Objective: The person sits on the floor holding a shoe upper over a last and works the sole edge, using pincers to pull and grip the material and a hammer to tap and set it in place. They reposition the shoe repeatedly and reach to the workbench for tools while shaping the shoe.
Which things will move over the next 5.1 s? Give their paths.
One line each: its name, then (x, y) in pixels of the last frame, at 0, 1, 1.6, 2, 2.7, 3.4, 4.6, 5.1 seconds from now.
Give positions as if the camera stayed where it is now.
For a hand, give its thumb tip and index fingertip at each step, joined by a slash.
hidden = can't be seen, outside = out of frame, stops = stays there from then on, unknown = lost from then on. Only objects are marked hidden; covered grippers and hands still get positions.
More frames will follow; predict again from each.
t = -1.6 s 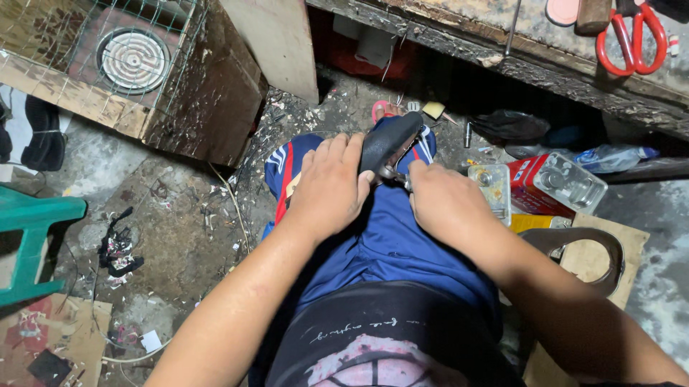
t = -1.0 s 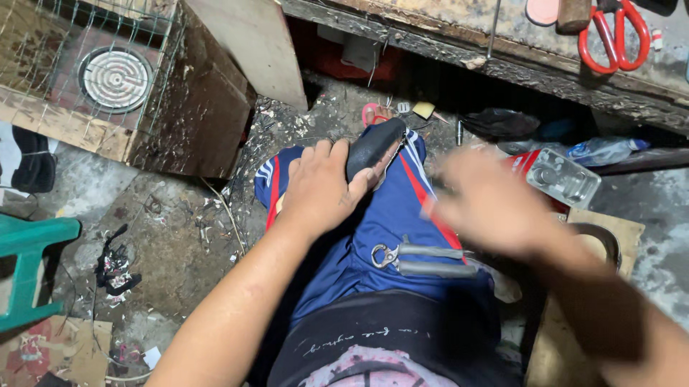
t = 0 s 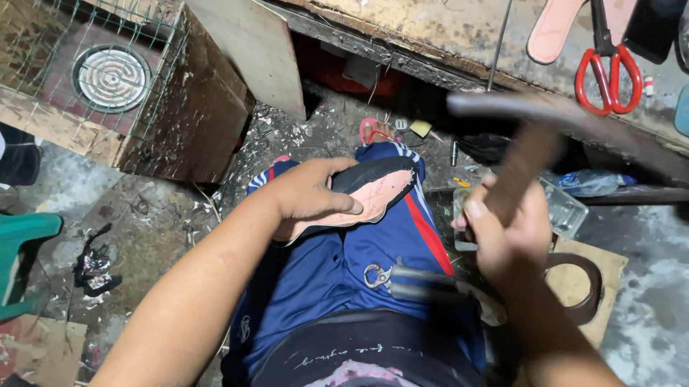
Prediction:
black shoe on a wooden last: (361, 191) (341, 194) (347, 189) (361, 195) (310, 198) (316, 206) (306, 197) (320, 196)
grey-handled pincers: (411, 283) (411, 283) (411, 283) (411, 283) (411, 283) (411, 283) (335, 253) (331, 246)
wooden-handled hammer: (525, 156) (405, 200) (406, 216) (515, 62) (546, 56) stops
left hand: (356, 211)/(367, 174) (292, 224)/(305, 193) (299, 214)/(313, 185) (353, 223)/(346, 169) (296, 215)/(280, 184) (307, 229)/(291, 213) (306, 261)/(277, 211) (308, 247)/(293, 200)
right hand: (472, 201)/(487, 185) (414, 223)/(418, 200) (386, 231)/(390, 211) (512, 105)/(541, 75) (353, 204)/(355, 173) (332, 233)/(324, 207) (338, 275)/(339, 227) (330, 255)/(325, 230)

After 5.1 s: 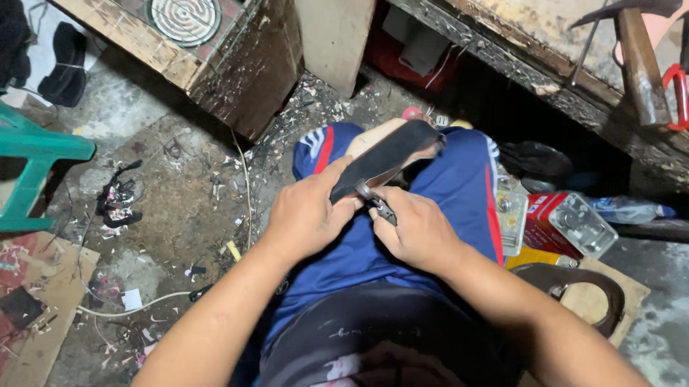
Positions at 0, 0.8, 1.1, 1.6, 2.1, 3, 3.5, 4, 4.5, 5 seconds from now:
black shoe on a wooden last: (379, 157) (386, 161) (384, 155) (389, 154) (392, 158) (395, 152) stops
grey-handled pincers: (380, 207) (377, 219) (370, 209) (382, 210) (379, 207) (398, 192) (399, 185) (402, 188) (436, 265) (434, 259)
left hand: (356, 205)/(351, 156) (348, 215)/(375, 167) (351, 220)/(364, 164) (356, 195)/(369, 161) (360, 186)/(365, 155) (366, 184)/(373, 150) (373, 174)/(376, 141) (380, 166)/(374, 135) (384, 164)/(370, 132) (377, 185)/(357, 138)
right hand: (375, 217)/(375, 192) (387, 237)/(394, 219) (379, 228)/(389, 215) (390, 224)/(392, 204) (385, 229)/(397, 219) (400, 212)/(412, 201) (412, 196)/(414, 179) (412, 200)/(413, 188) (433, 294)/(424, 247) (603, 92)/(650, 65)

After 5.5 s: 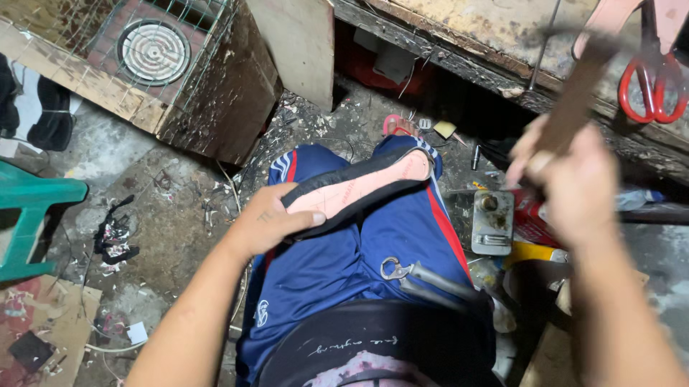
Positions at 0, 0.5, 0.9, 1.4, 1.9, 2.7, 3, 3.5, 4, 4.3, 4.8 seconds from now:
black shoe on a wooden last: (355, 191) (354, 195) (353, 195) (359, 188) (347, 186) (345, 174) (344, 173) (338, 171) (351, 175) (360, 219) (327, 213)
grey-handled pincers: (424, 282) (424, 282) (424, 282) (424, 282) (424, 282) (424, 282) (424, 282) (424, 282) (424, 282) (424, 282) (457, 304)
wooden-handled hammer: (571, 102) (422, 201) (392, 206) (368, 215) (390, 208) (364, 205) (480, 139) (578, 50) (586, 57) stops
left hand: (318, 221)/(322, 204) (325, 225)/(328, 206) (325, 227)/(326, 209) (330, 224)/(332, 208) (317, 225)/(315, 190) (314, 215)/(309, 179) (310, 216)/(307, 177) (312, 222)/(293, 185) (323, 231)/(323, 205) (339, 235)/(361, 200) (288, 178)/(341, 176)
right hand: (536, 169)/(534, 142) (434, 233)/(439, 216) (412, 244)/(425, 235) (386, 247)/(407, 230) (402, 241)/(409, 210) (380, 232)/(377, 182) (486, 174)/(492, 129) (572, 81)/(596, 37) (419, 157)/(405, 141) (395, 201)/(389, 194) (462, 306)/(450, 282)

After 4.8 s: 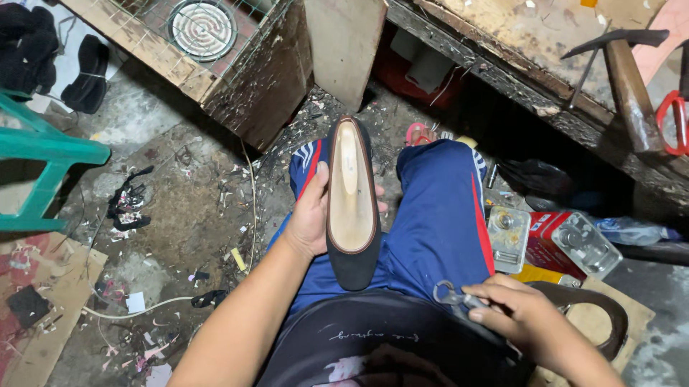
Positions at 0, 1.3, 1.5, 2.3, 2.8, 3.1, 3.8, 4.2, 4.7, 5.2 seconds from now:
black shoe on a wooden last: (352, 202) (357, 249) (357, 232) (366, 187) (371, 186) (376, 182) (379, 183) (371, 180) (379, 170) (367, 161)
wooden-handled hammer: (628, 86) (628, 86) (628, 86) (628, 86) (619, 65) (459, 182) (567, 225) (503, 136) (640, 71) (636, 80)
left hand: (320, 163)/(370, 169) (379, 261)/(364, 228) (351, 202)/(356, 187) (280, 150)/(314, 151) (293, 141)/(326, 146) (304, 139)/(333, 144) (318, 143)/(337, 148) (306, 128)/(320, 144) (311, 122)/(343, 127) (296, 102)/(313, 111)
right hand: (471, 313)/(462, 288) (395, 248)/(388, 232) (377, 227)/(378, 186) (450, 165)/(458, 129) (597, 99)/(619, 89) (445, 233)/(444, 233) (518, 265)/(499, 226) (489, 189)/(513, 162) (614, 99)/(648, 86) (501, 229)/(525, 210)

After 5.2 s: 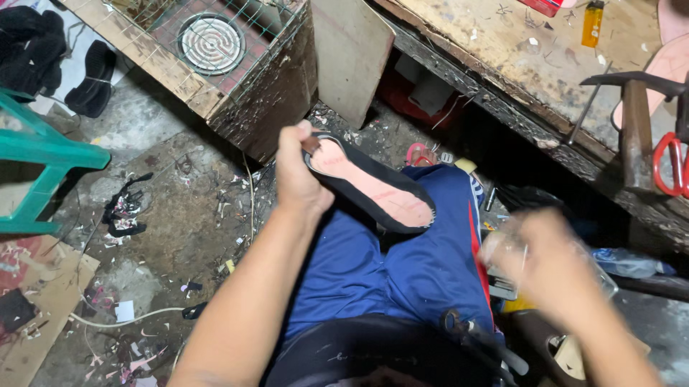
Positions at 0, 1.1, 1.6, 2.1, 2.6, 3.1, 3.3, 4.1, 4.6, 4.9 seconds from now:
black shoe on a wooden last: (368, 185) (322, 173) (332, 181) (302, 162) (312, 156) (328, 151) (334, 164) (174, 142) (186, 123) (193, 64)
grey-handled pincers: (480, 340) (354, 241) (371, 253) (361, 215) (520, 72) (418, 134) (403, 151) (493, 186) (518, 205) (524, 216)
left hand: (301, 123)/(317, 133) (323, 119)/(328, 134) (333, 135)/(337, 146) (271, 82)/(285, 86) (304, 140)/(280, 90) (332, 163)/(317, 109) (343, 201)/(312, 113) (224, 171)/(187, 158) (219, 134)/(172, 128) (204, 87)/(169, 82)
right hand: (499, 257)/(523, 239) (358, 262)/(325, 239) (375, 263)/(335, 255) (359, 223)/(337, 217) (518, 53)/(503, 61) (379, 178)/(403, 134) (368, 176)/(388, 135) (479, 194)/(503, 185) (502, 212)/(523, 208) (503, 213)/(521, 207)

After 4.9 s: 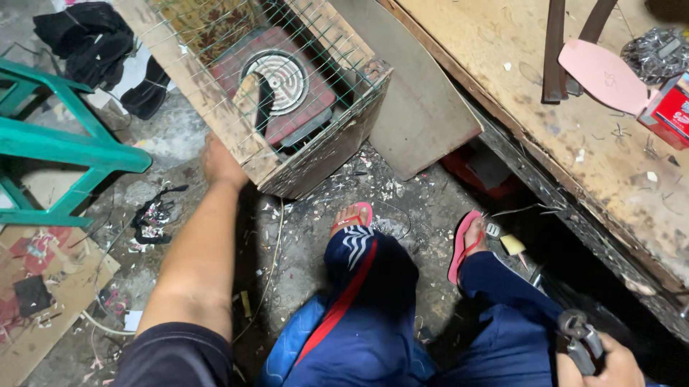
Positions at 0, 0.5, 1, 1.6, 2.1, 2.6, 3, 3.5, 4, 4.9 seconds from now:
black shoe on a wooden last: (252, 108) (254, 98) (252, 100) (250, 97) (246, 101) (203, 221) (312, 264) (358, 356) outside (417, 347)
grey-handled pincers: (581, 342) (577, 340) (576, 339) (576, 338) (575, 336) (564, 313) (484, 308) outside outside outside
left hand: (258, 132)/(224, 122) (236, 100)/(222, 106) (252, 107)/(223, 106) (270, 128)/(219, 102) (248, 121)/(216, 105) (202, 231)/(207, 205) (288, 221)/(324, 223) (356, 305)/(359, 286) (399, 377)/(387, 366) (413, 298)/(391, 310)
right hand: (557, 333)/(581, 332) (557, 319)/(579, 331) (558, 322)/(585, 335) (555, 334)/(576, 322) (556, 335)/(574, 328) (546, 318)/(572, 320) (462, 328)/(467, 309) outside outside outside/(470, 357)

